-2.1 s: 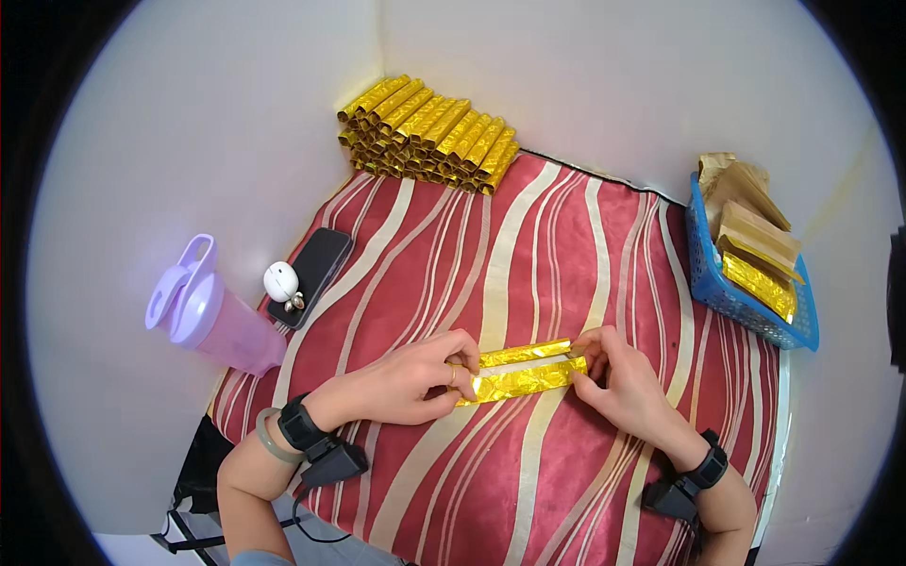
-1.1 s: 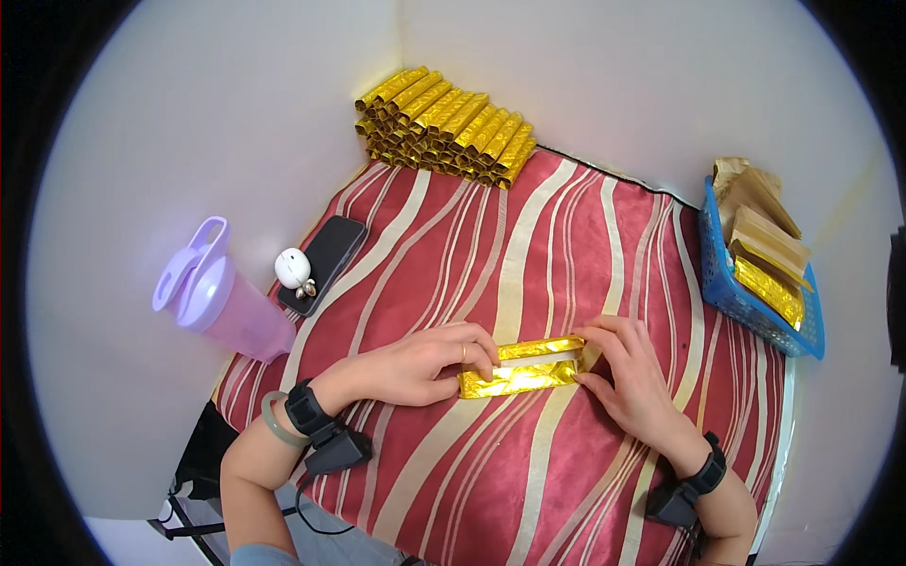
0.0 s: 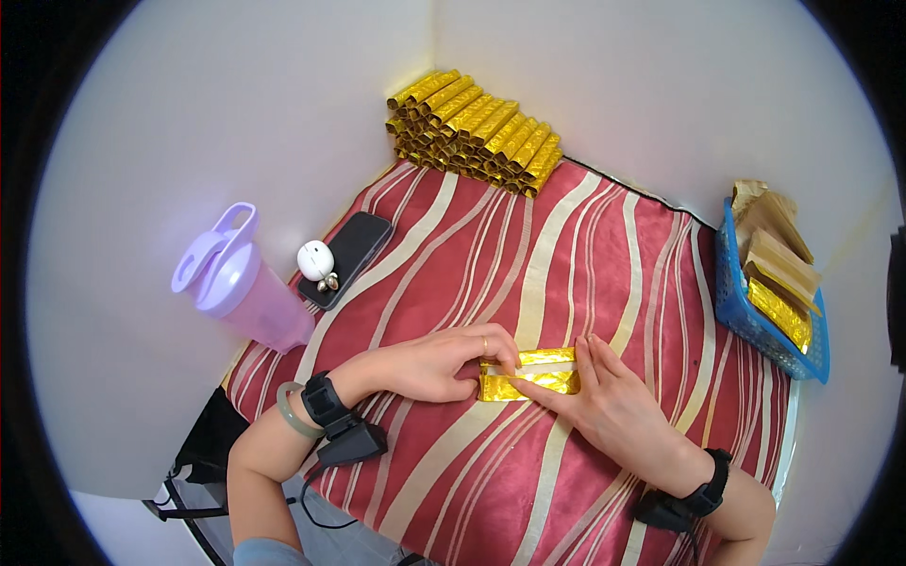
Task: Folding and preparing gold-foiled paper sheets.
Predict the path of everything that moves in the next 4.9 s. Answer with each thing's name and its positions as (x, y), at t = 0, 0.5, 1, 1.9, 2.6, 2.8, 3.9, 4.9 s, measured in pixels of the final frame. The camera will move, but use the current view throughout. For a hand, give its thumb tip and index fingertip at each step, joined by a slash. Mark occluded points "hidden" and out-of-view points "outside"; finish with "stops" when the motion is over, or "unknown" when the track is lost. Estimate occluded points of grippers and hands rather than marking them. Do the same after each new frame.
left hand: (465, 386)/(506, 376) (485, 391)/(515, 373) (490, 393)/(512, 375) (479, 389)/(485, 376) (479, 395)/(489, 390) (479, 394)/(489, 389) (481, 396)/(493, 391) (483, 392)/(489, 374)
right hand: (570, 397)/(519, 373) (560, 399)/(499, 384) (556, 398)/(496, 379) (611, 379)/(600, 348) (602, 392)/(597, 345) (599, 388)/(599, 346) (598, 388)/(605, 364) (601, 400)/(608, 379)

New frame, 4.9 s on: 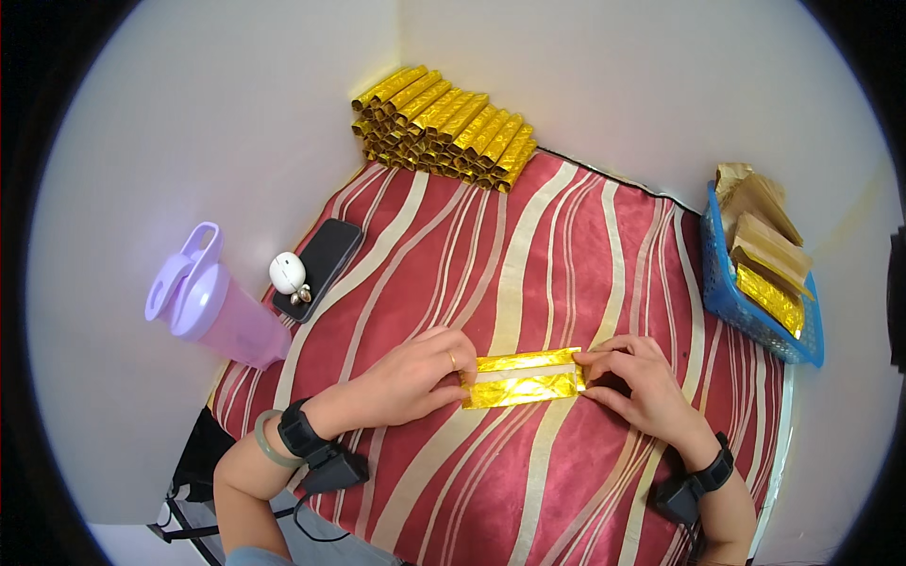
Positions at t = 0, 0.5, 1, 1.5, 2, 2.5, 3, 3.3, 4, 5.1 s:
gold foil paper sheet: (522, 378) (521, 378) (524, 373) (522, 371) (520, 373) (519, 371) (516, 370) (513, 370) (509, 370) (520, 357)
left hand: (463, 397)/(468, 379) (458, 408)/(457, 388) (463, 399)/(458, 389) (467, 393)/(457, 382) (467, 392)/(456, 382) (470, 394)/(501, 379) (457, 398)/(504, 382) (453, 397)/(500, 381) (440, 406)/(476, 378) (473, 370)/(472, 358)
right hand: (586, 398)/(593, 376) (583, 397)/(583, 372) (579, 387)/(593, 377) (573, 386)/(586, 372) (572, 379)/(587, 371) (571, 378)/(586, 366) (570, 377)/(585, 366) (565, 382)/(565, 348) (549, 453)/(558, 361) (578, 366)/(573, 352)

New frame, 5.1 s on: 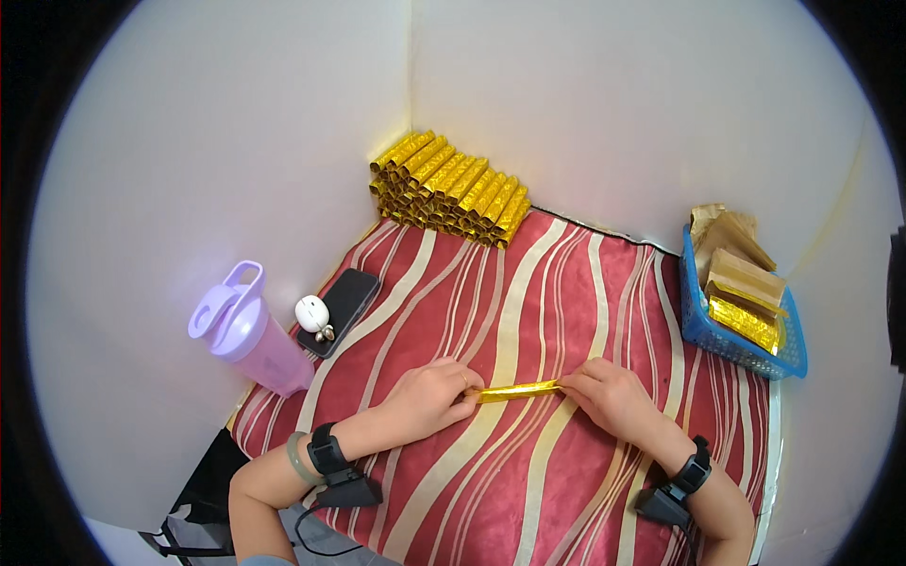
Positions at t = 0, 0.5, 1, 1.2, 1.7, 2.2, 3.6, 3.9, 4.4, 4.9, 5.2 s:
gold foil paper sheet: (518, 391) (516, 392) (539, 384) (532, 387) (524, 393) (535, 388) (536, 387) (532, 389) (529, 388) (540, 392) (549, 413)
left hand: (477, 402)/(476, 392) (477, 399)/(473, 382) (503, 409)/(506, 398) (508, 397)/(537, 379) (498, 401)/(540, 389) (485, 406)/(525, 395) (476, 422)/(504, 402) (468, 427)/(492, 411) (494, 419)/(501, 408) (498, 403)/(506, 391) (540, 424)/(545, 406)
right hand: (570, 397)/(565, 385) (561, 386)/(562, 375) (582, 379)/(578, 371) (581, 386)/(570, 371) (566, 408)/(555, 374) (558, 421)/(558, 368) (543, 437)/(550, 376) (554, 430)/(560, 372) (564, 413)/(558, 372) (591, 403)/(585, 389) (569, 426)/(565, 413)

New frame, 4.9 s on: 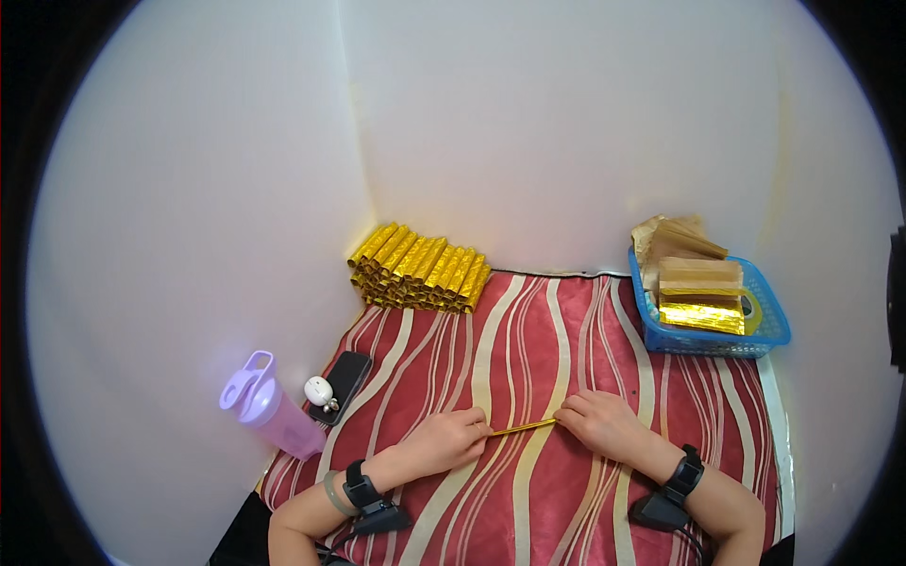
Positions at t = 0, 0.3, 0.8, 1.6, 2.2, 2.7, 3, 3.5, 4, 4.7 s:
gold foil paper sheet: (521, 427) (530, 444) (532, 445) (534, 440) (543, 426) (518, 464) (517, 465) (509, 450) (515, 468) (538, 485)
left hand: (485, 442)/(490, 432) (522, 454)/(525, 438) (526, 454)/(522, 456) (512, 446)/(515, 456) (498, 432)/(513, 430) (514, 449)/(527, 452) (515, 455)/(527, 444) (519, 444)/(527, 438) (521, 438)/(534, 422) (515, 436)/(519, 433)
right hand: (571, 429)/(561, 417) (552, 451)/(545, 440) (545, 460)/(544, 450) (556, 430)/(553, 435) (569, 418)/(552, 419) (551, 446)/(535, 445) (548, 433)/(541, 427) (547, 423)/(539, 414) (546, 429)/(541, 422) (543, 436)/(539, 433)

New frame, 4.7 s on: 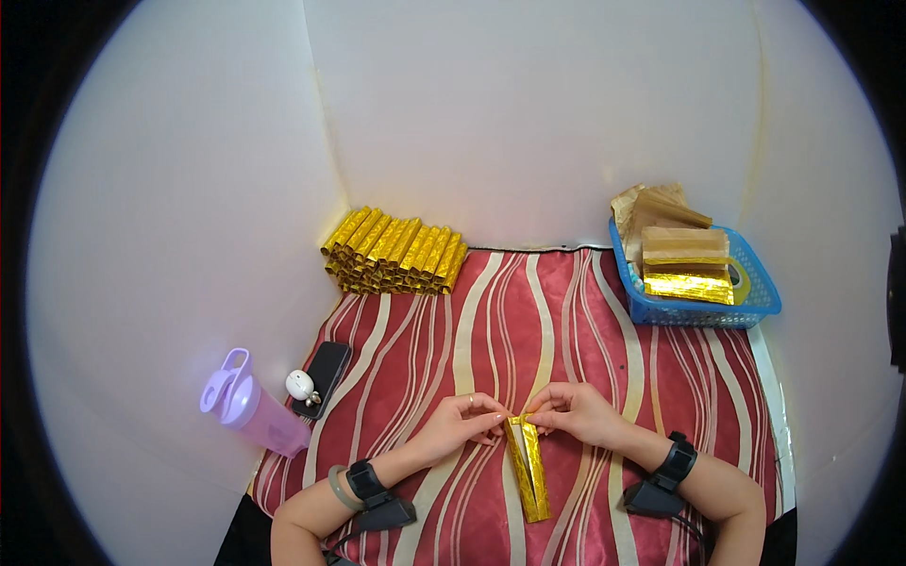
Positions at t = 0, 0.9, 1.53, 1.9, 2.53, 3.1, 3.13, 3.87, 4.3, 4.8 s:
gold foil paper sheet: (528, 468) (536, 465) (533, 468) (534, 472) (526, 470) (505, 478) (505, 478) (508, 391) (518, 370) (514, 372)
left hand: (501, 418)/(505, 414) (509, 420)/(509, 421) (509, 418)/(512, 421) (510, 424)/(511, 429) (506, 423)/(511, 424) (511, 426)/(512, 428) (511, 426)/(512, 428) (455, 370)/(461, 374) (462, 372)/(460, 370) (466, 378)/(461, 372)
right hand: (530, 417)/(525, 414) (528, 416)/(522, 413) (532, 415)/(522, 413) (531, 418)/(522, 417) (529, 418)/(521, 417) (525, 425)/(518, 425) (526, 425)/(518, 425) (553, 380)/(554, 382) (566, 365)/(566, 372) (563, 369)/(566, 377)

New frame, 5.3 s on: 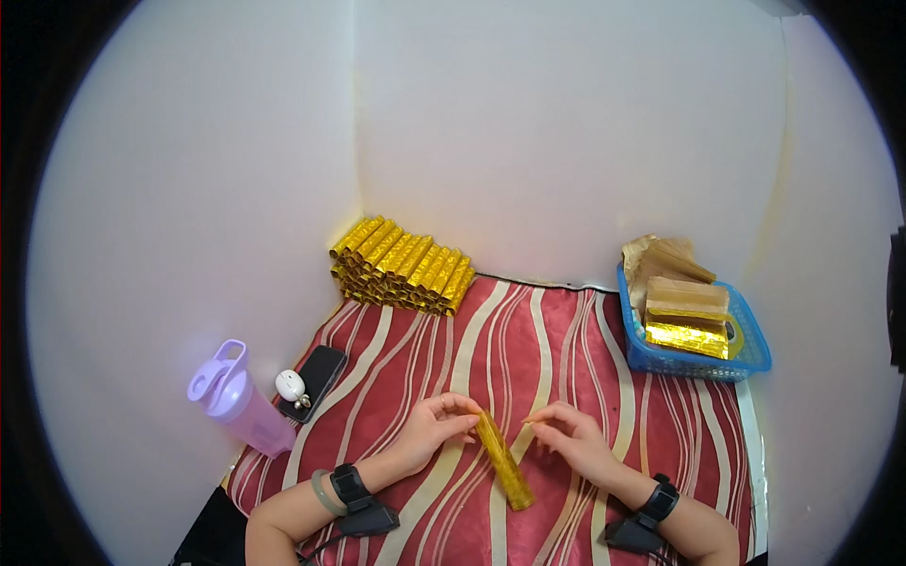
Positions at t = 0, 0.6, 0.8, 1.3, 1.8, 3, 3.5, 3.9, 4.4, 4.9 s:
gold foil paper sheet: (503, 460) (497, 495) (488, 500) (485, 504) (482, 508) (480, 509) (478, 512) (475, 516) (476, 472) (481, 462)
left hand: (473, 417)/(478, 411) (492, 440)/(500, 437) (492, 444)/(501, 440) (496, 449)/(504, 447) (497, 453)/(505, 451) (501, 456)/(507, 455) (499, 454)/(505, 452) (502, 460)/(508, 457) (501, 451)/(514, 424) (503, 458)/(518, 427)
right hand: (536, 427)/(526, 421) (519, 444)/(516, 441) (518, 448)/(514, 447) (515, 462)/(512, 463) (514, 470)/(511, 471) (514, 474)/(510, 475) (518, 473)/(505, 469) (517, 476)/(509, 473) (521, 448)/(518, 446) (524, 440)/(525, 438)

